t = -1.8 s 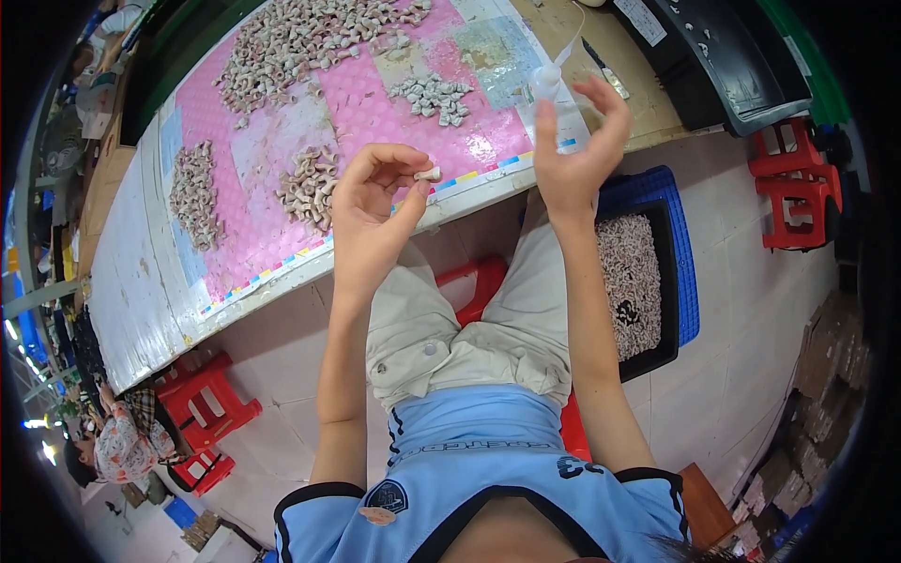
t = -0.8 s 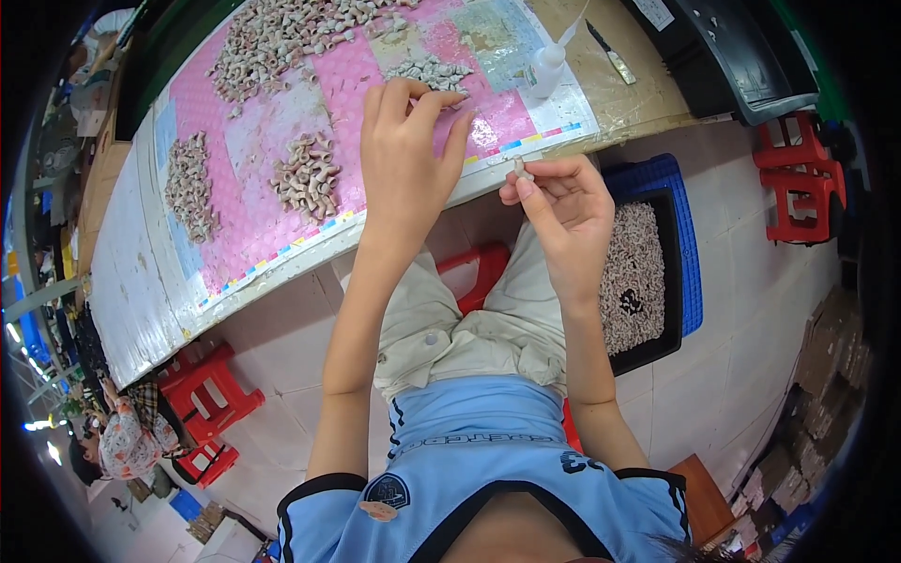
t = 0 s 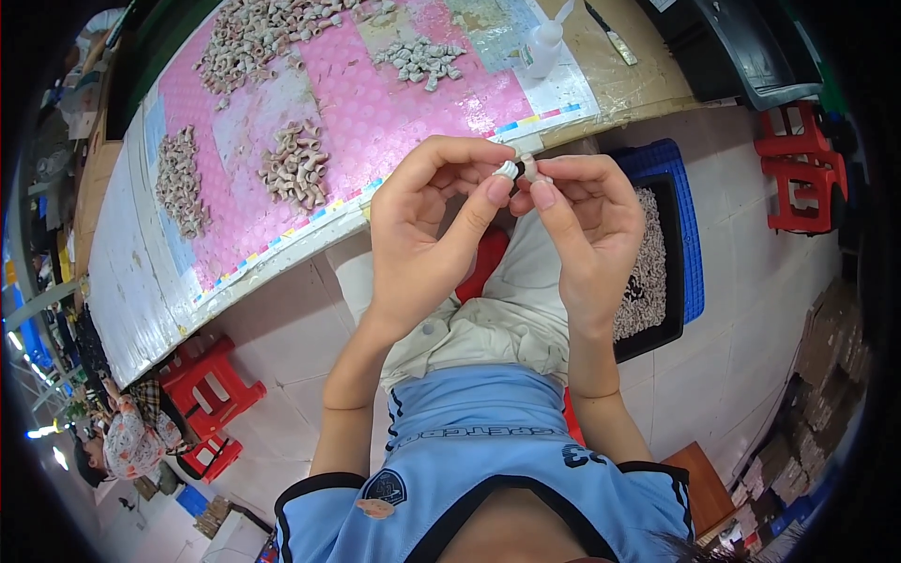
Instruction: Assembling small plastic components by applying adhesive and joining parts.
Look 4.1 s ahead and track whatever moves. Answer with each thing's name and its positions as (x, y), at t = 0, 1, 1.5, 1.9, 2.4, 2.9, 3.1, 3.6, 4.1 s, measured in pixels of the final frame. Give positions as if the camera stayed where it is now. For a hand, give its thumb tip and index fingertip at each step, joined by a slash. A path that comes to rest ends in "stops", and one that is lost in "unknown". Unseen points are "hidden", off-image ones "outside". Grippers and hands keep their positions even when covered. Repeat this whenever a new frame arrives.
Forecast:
small beige plastic part: (529, 167) (529, 186) (526, 197) (531, 239) (532, 265) (544, 290) (523, 296) (499, 277) (407, 156)
small pale grey plastic part: (508, 172) (514, 197) (522, 210) (530, 253) (529, 276) (547, 302) (528, 303) (506, 279) (410, 160)
left hand: (506, 185)/(502, 153) (499, 223)/(505, 183) (509, 233)/(506, 196) (524, 283)/(535, 225) (517, 304)/(518, 254) (538, 338)/(522, 270) (535, 326)/(509, 281) (516, 286)/(480, 271) (417, 169)/(403, 146)
right hand: (537, 189)/(542, 165) (527, 219)/(545, 188) (530, 230)/(546, 209) (539, 262)/(552, 238) (549, 280)/(562, 260) (547, 296)/(551, 202) (538, 295)/(516, 200) (544, 231)/(502, 185) (544, 76)/(581, 48)

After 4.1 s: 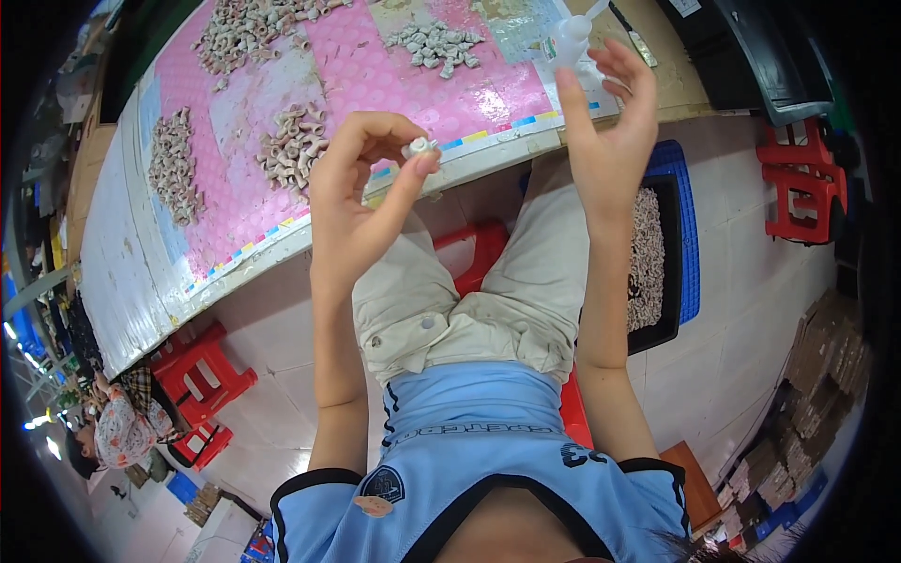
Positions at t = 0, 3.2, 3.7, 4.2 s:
translucent glue bottle with thin nozzle: (570, 41) (524, 224) stops
small pale grey plastic part: (421, 149) (417, 119) stops
left hand: (429, 160)/(415, 135) (407, 120)/(408, 105) stops
right hand: (565, 70)/(604, 46) (511, 230)/(529, 184) stops

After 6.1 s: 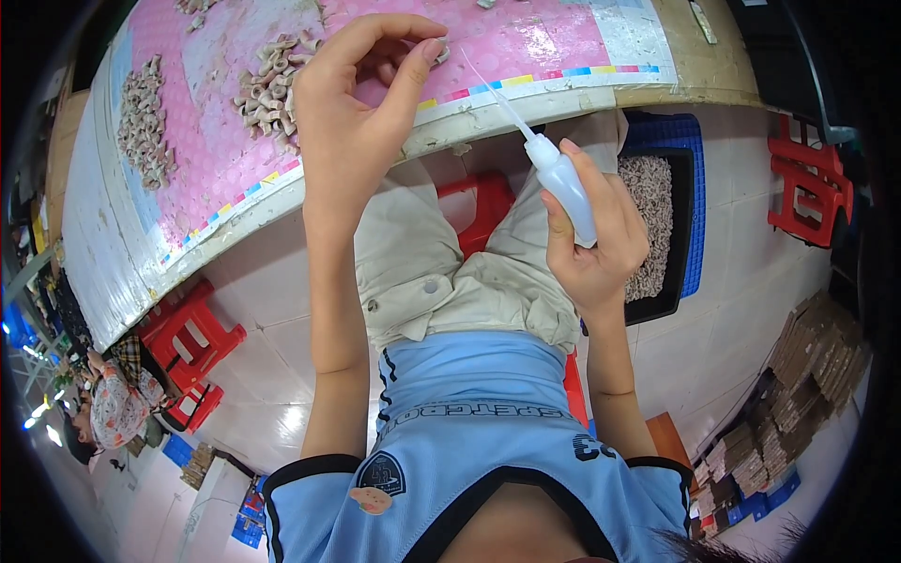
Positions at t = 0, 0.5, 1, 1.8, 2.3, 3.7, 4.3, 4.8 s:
translucent glue bottle with thin nozzle: (562, 189) (562, 188) (562, 187) (569, 188) (568, 188) (569, 187) (661, 144) (589, 142)
right hand: (536, 189)/(572, 141) (535, 188)/(570, 140) (534, 189)/(571, 141) (541, 188)/(581, 144) (538, 187)/(577, 143) (540, 188)/(581, 145) (643, 149)/(673, 120) (571, 149)/(598, 119)

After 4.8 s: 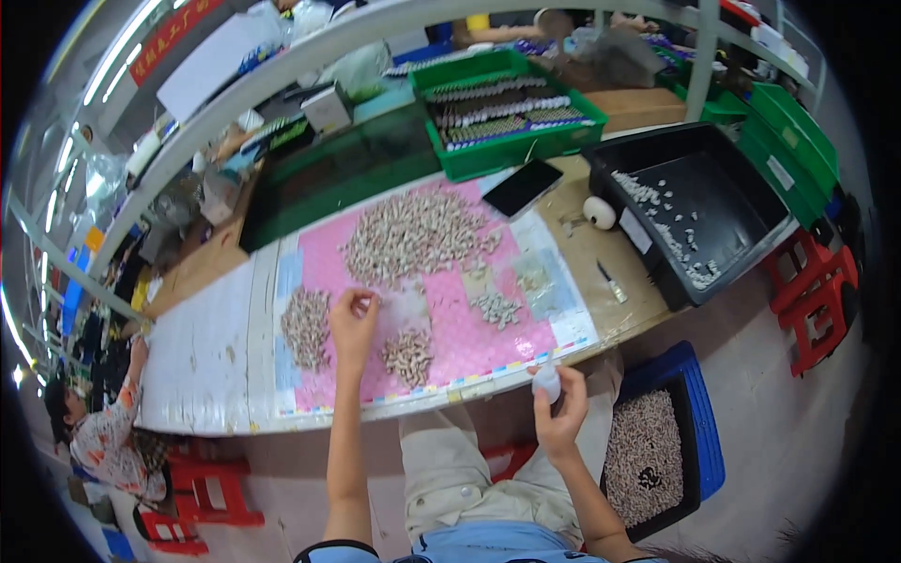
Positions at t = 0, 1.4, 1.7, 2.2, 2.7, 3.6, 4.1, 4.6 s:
translucent glue bottle with thin nozzle: (546, 383) (496, 432) (495, 427) (497, 425) (494, 430) (490, 441) stops
small knife with dark blade: (611, 281) (613, 277) (613, 285) (545, 380) (541, 381) (541, 372) (538, 391) (536, 392)
left hand: (375, 299)/(370, 297) (497, 410)/(509, 423) (500, 410)/(508, 429) (505, 408)/(511, 430) unknown
right hand: (538, 388)/(549, 370) (615, 285)/(623, 281) (614, 288)/(620, 287) (549, 381)/(555, 380) (541, 384)/(548, 382) (540, 379)/(544, 374) (539, 396)/(544, 390) (537, 399)/(542, 391)

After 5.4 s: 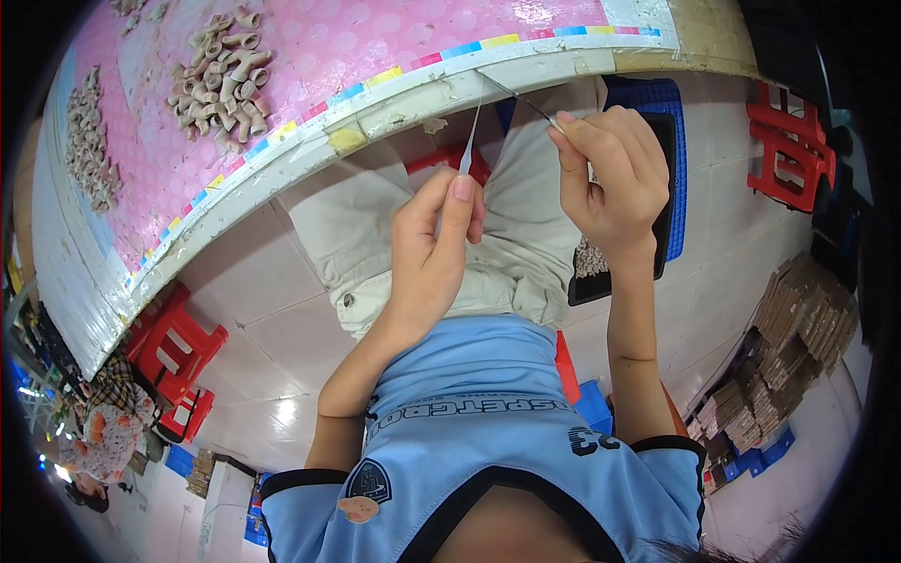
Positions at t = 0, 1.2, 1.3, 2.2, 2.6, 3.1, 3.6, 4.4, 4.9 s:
translucent glue bottle with thin nozzle: (448, 211) (450, 191) (458, 184) (458, 147) (462, 146) (438, 155) (420, 198) (421, 222) (422, 223)
small knife with dark blade: (549, 120) (546, 114) (565, 104) (565, 89) (565, 80) (546, 95) (565, 108) (575, 141) (566, 135)
left hand: (467, 178)/(480, 217) (463, 165)/(475, 195) (470, 154)/(480, 184) (472, 134)/(492, 125) (474, 126)/(496, 119) (454, 141)/(476, 136) (443, 167)/(461, 172) (454, 188)/(465, 196) (457, 187)/(469, 196)
right hand: (546, 128)/(565, 125) (554, 123)/(571, 130) (570, 120)/(585, 125) (568, 100)/(577, 102) (567, 91)/(574, 94) (547, 104)/(559, 102) (572, 123)/(581, 119) (569, 147)/(581, 134) (564, 142)/(572, 129)

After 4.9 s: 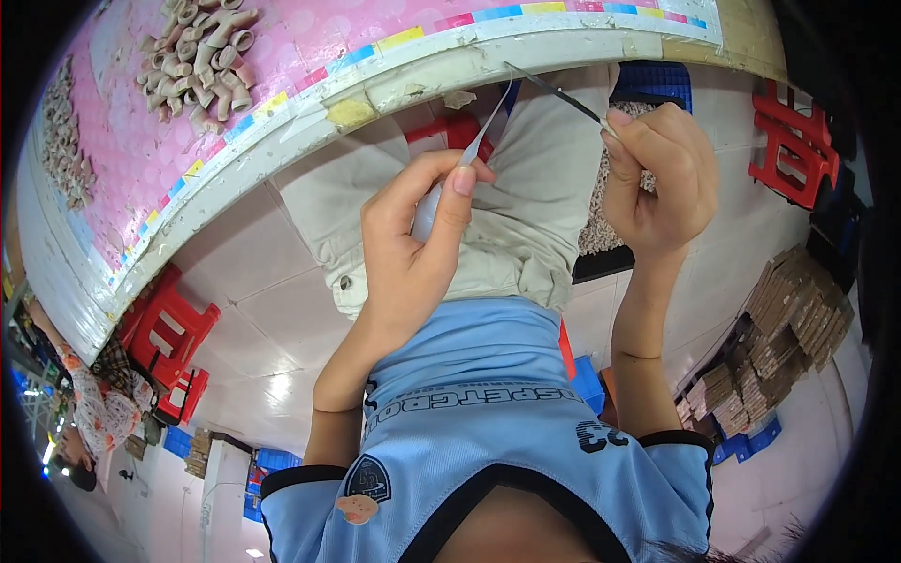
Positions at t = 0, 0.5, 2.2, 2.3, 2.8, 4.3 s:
small knife with dark blade: (598, 121) (591, 105) (601, 127) (598, 126) (658, 89) hidden
right hand: (592, 128)/(608, 117) (585, 118)/(594, 100) (589, 134)/(605, 120) (588, 132)/(605, 119) (636, 89)/(652, 83) outside

